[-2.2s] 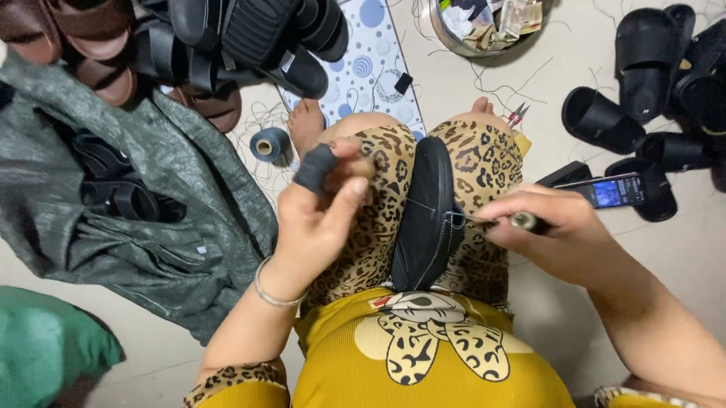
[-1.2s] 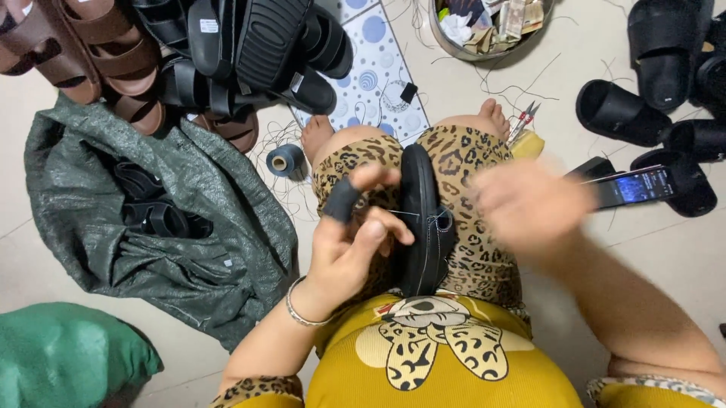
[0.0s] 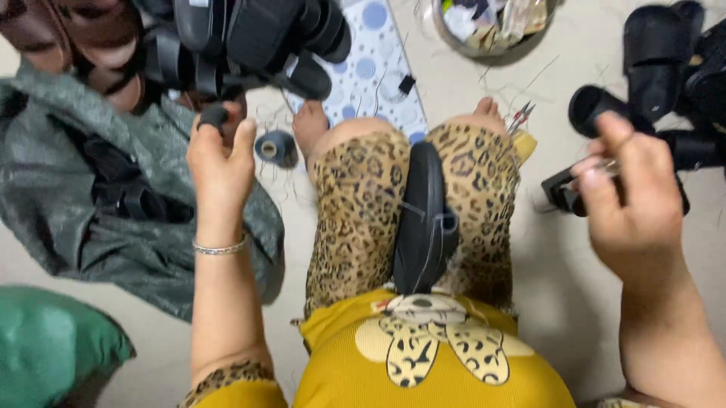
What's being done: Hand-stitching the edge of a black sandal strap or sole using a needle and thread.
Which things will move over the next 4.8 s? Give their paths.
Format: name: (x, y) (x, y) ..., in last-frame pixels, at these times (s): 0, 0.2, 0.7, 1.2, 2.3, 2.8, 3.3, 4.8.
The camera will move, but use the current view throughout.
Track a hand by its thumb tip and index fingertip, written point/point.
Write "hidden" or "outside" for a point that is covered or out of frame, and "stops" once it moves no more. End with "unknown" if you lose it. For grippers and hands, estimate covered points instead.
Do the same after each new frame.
black sandal with white stitching: (425, 219) (425, 219) (424, 223) (425, 211) (428, 190) (427, 178) (435, 232) (425, 222)
wooden-handled stitching awl: (613, 170) (511, 237) (500, 230) (475, 223) (514, 228) (540, 247) (504, 251) (503, 298)
left hand: (253, 128)/(239, 127) (373, 198)/(363, 152) (436, 244)/(432, 163) (399, 273)/(399, 269) (453, 229)/(427, 228) (451, 233)/(436, 231) (438, 217)/(436, 217) (353, 68)/(379, 75)
right hand: (583, 177)/(592, 133) (495, 248)/(463, 215) (491, 241)/(461, 219) (461, 234)/(458, 207) (480, 236)/(489, 212) (495, 247)/(486, 241) (475, 236)/(468, 236) (461, 306)/(460, 306)

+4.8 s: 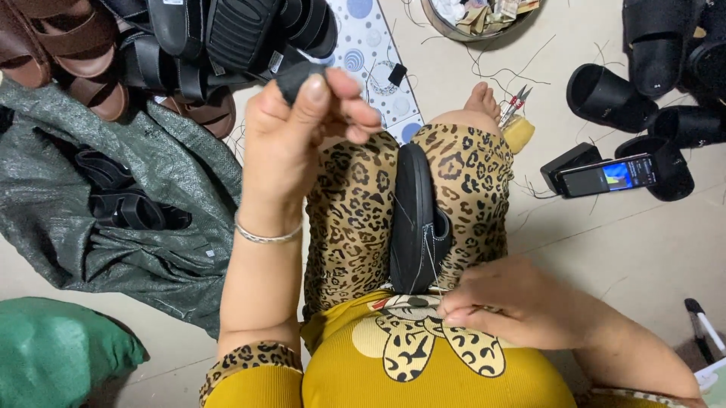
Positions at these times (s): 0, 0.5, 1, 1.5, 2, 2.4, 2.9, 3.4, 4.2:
black sandal with white stitching: (416, 220) (416, 220) (416, 220) (416, 220) (416, 220) (416, 220) (416, 220) (416, 220) (423, 277)
wooden-handled stitching awl: (493, 308) (501, 256) (487, 249) (483, 229) (554, 132) (549, 144) (542, 161) (534, 180) (510, 265)
red-handled thread snips: (515, 104) (515, 104) (515, 104) (515, 104) (515, 104) (517, 101) (510, 108) (547, 130) (500, 230)
left hand: (322, 85)/(352, 88) (392, 239)/(389, 238) (396, 237)/(379, 250) (394, 227)/(371, 256) (322, 220)/(341, 226) (309, 223)/(328, 258) (524, 123)/(517, 114) (298, 212)/(321, 212) (449, 239)/(431, 226)
right hand: (451, 317)/(450, 316) (486, 261)/(470, 268) (463, 244)/(450, 251) (452, 216)/(449, 231) (547, 106)/(549, 100) (515, 102)/(520, 103) (511, 102)/(519, 95) (543, 128)/(542, 121) (514, 230)/(498, 210)

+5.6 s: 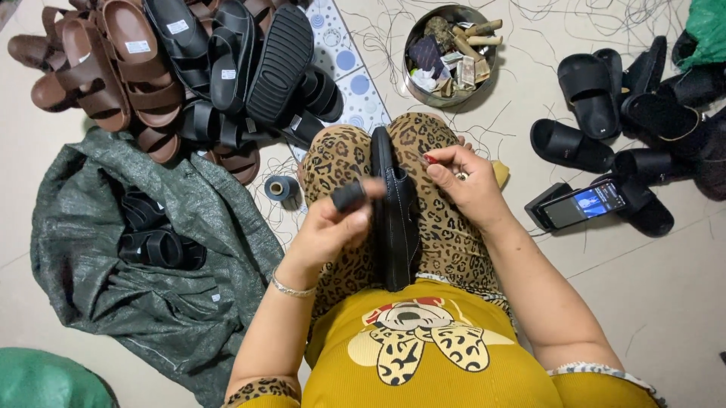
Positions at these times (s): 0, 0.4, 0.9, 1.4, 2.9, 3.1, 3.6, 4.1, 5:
black sandal with white stitching: (394, 211) (394, 211) (394, 211) (394, 211) (396, 205) (388, 200) (366, 140) (389, 170) (387, 163)
wooden-handled stitching awl: (463, 177) (461, 177) (464, 177) (467, 145) (523, 201) (519, 215) (510, 258) (482, 236) (455, 240)
red-handled thread snips: (438, 163) (438, 164) (438, 164) hidden (506, 188) (519, 190) (511, 189) stops
left hand: (370, 213)/(378, 190) (382, 204)/(354, 207) (355, 193)/(349, 181) (338, 182)/(340, 187) (394, 128)/(371, 136) (387, 133)/(375, 133) (370, 231)/(358, 195) (331, 225)/(314, 191) (410, 252)/(385, 201)
right hand: (426, 166)/(423, 157) (428, 167)/(427, 157) (431, 166)/(429, 157) (404, 159)/(404, 160) (495, 191)/(509, 189) (506, 200)/(522, 193) (502, 223)/(503, 219) (467, 231)/(450, 206) (456, 268)/(426, 238)

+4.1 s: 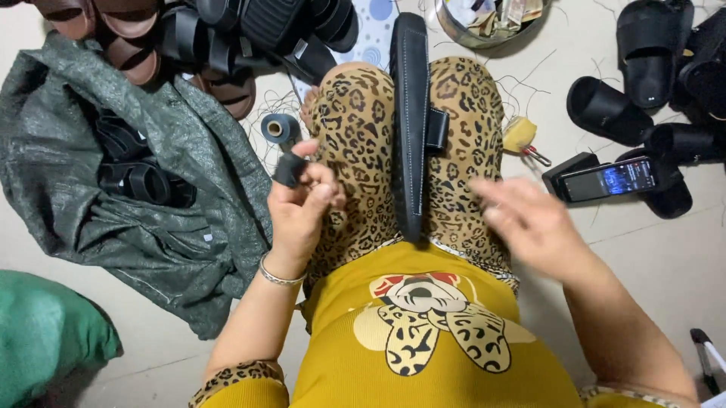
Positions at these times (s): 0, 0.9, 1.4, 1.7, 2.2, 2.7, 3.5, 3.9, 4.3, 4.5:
wooden-handled stitching awl: (510, 218) (479, 219) (453, 216) (458, 226) (448, 219) (453, 215) (559, 264) hidden hidden hidden
left hand: (338, 188)/(319, 145) (427, 229)/(406, 167) (395, 257)/(391, 243) (345, 334)/(357, 219) (275, 290)/(214, 279) (401, 231)/(404, 230) (279, 195)/(271, 179) (245, 173)/(249, 172) (232, 161)/(218, 147) (265, 154)/(251, 137)
right hand: (493, 208)/(478, 178) (474, 248)/(444, 212) (425, 226)/(425, 195) (456, 287)/(459, 297) (450, 188)/(435, 175) (433, 219)/(429, 199) (586, 221)/(578, 238) unknown

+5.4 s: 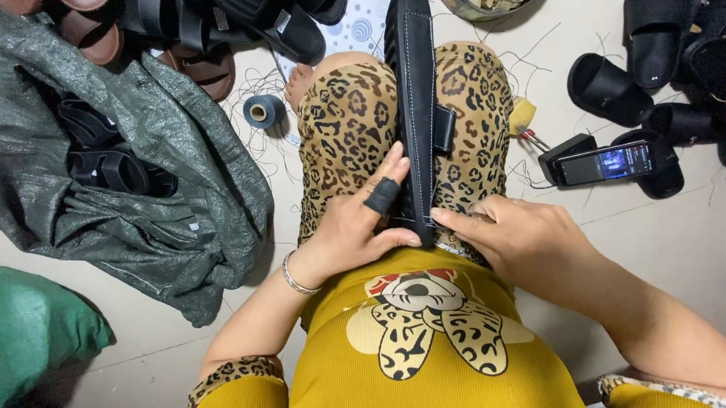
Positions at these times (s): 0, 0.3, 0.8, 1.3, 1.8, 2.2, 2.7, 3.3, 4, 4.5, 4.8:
wooden-handled stitching awl: (482, 219) (486, 226) (457, 217) (456, 222) (576, 241) (495, 231) (441, 245) (523, 206) (539, 177) (488, 212) (481, 206)
left hand: (423, 242)/(407, 163) (432, 237)/(410, 163) (429, 240)/(408, 165) (405, 224)/(408, 209) (385, 204)/(386, 187) (435, 252)/(422, 262) (407, 293)/(400, 298) (359, 219)/(391, 224) (244, 100)/(263, 123) (417, 230)/(397, 146) (426, 237)/(408, 150)
right hand: (475, 240)/(444, 216) (491, 244)/(449, 212) (434, 224)/(436, 211) (444, 229)/(442, 207) (548, 251)/(533, 242) (460, 231)/(461, 213) (416, 232)/(402, 226) (501, 196)/(495, 169) (531, 131)/(532, 135) (489, 222)/(461, 197) (478, 220)/(444, 202)

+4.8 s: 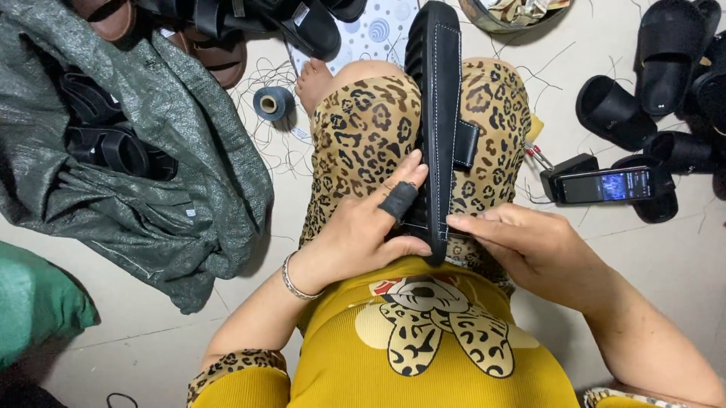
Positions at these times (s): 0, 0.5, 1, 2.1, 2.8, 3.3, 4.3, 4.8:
wooden-handled stitching awl: (490, 227) (457, 225) (468, 227) (500, 247) (512, 250) (523, 252) (492, 221) (458, 209)
left hand: (432, 251)/(423, 165) (434, 241)/(417, 165) (399, 235)/(410, 232) (438, 337)/(416, 330) (384, 270)/(355, 272) (257, 79)/(298, 78) (434, 245)/(423, 168) (425, 227)/(405, 173)
right hand: (485, 240)/(454, 221) (458, 226)/(452, 218) (454, 229)/(451, 209) (459, 255)/(444, 249) unknown

